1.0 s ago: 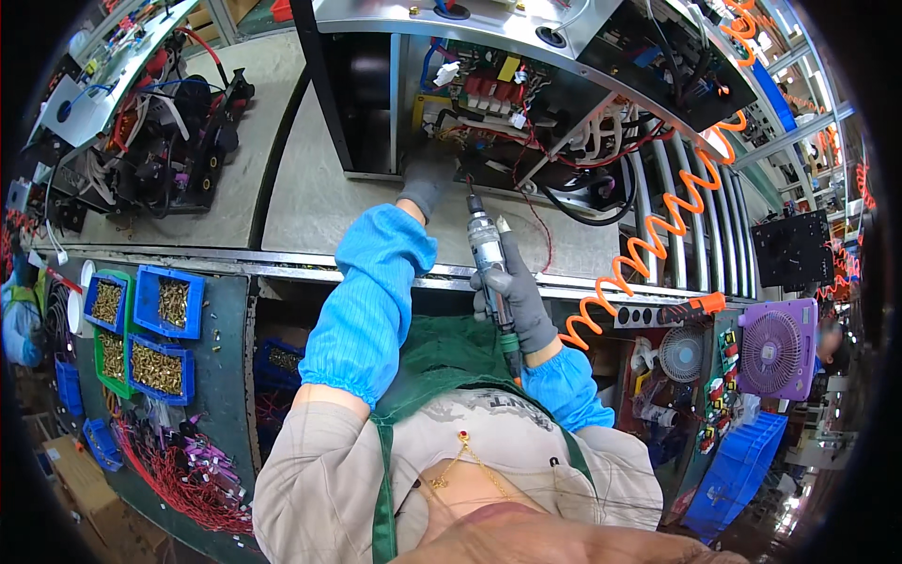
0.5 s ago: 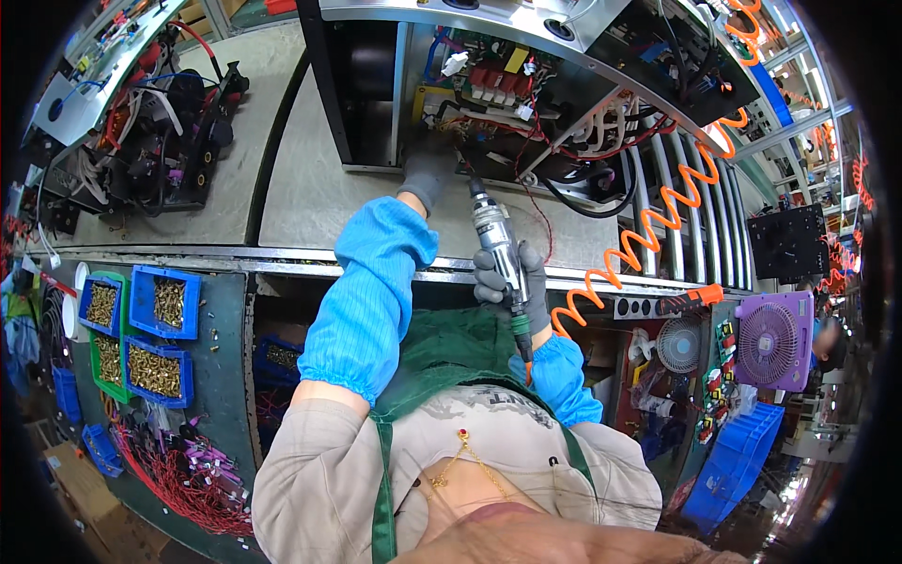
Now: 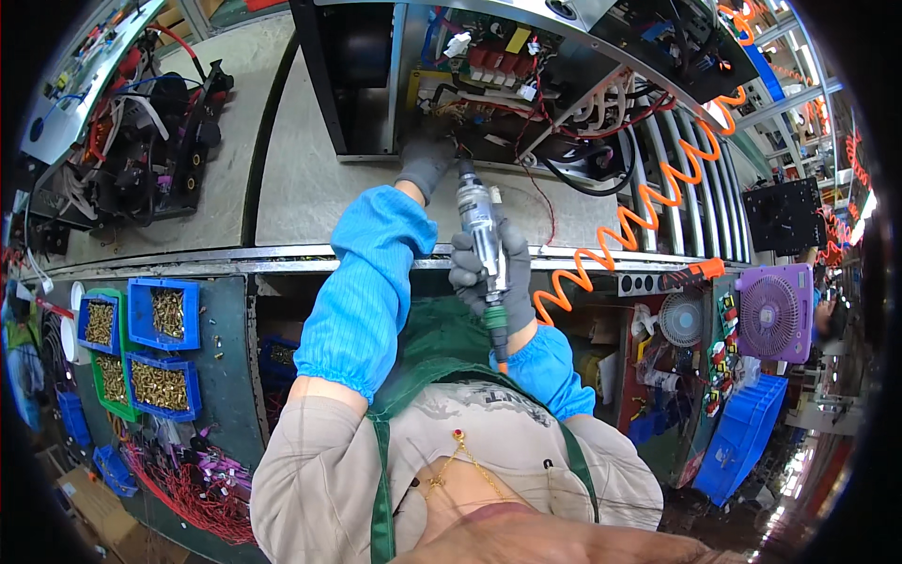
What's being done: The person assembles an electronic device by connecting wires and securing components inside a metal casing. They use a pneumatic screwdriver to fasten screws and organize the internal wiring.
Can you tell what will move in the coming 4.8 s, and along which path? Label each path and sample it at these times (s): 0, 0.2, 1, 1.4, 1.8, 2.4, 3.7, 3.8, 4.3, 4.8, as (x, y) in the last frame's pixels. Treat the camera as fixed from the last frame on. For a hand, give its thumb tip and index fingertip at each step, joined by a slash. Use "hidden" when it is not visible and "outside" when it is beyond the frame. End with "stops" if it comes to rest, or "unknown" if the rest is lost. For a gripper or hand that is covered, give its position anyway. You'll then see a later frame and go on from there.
silver pneumatic screwdriver: (482, 240) (475, 240) (467, 237) (434, 238) (441, 237) (442, 236) (524, 289) (557, 328) (615, 285) (624, 283)
left hand: (448, 137)/(452, 120) (453, 132)/(451, 121) (450, 125)/(433, 118) (449, 121)/(427, 115) (450, 120)/(429, 119) (449, 122)/(426, 118) (454, 125)/(432, 106) (453, 124)/(431, 106) (442, 123)/(424, 118) (445, 128)/(426, 113)
right hand: (508, 226)/(474, 201) (484, 232)/(484, 195) (481, 241)/(478, 201) (428, 231)/(458, 191) (443, 227)/(452, 194) (437, 227)/(458, 190) (513, 341)/(509, 283) (554, 369)/(550, 315) (611, 278)/(614, 277) (473, 173)/(481, 152)

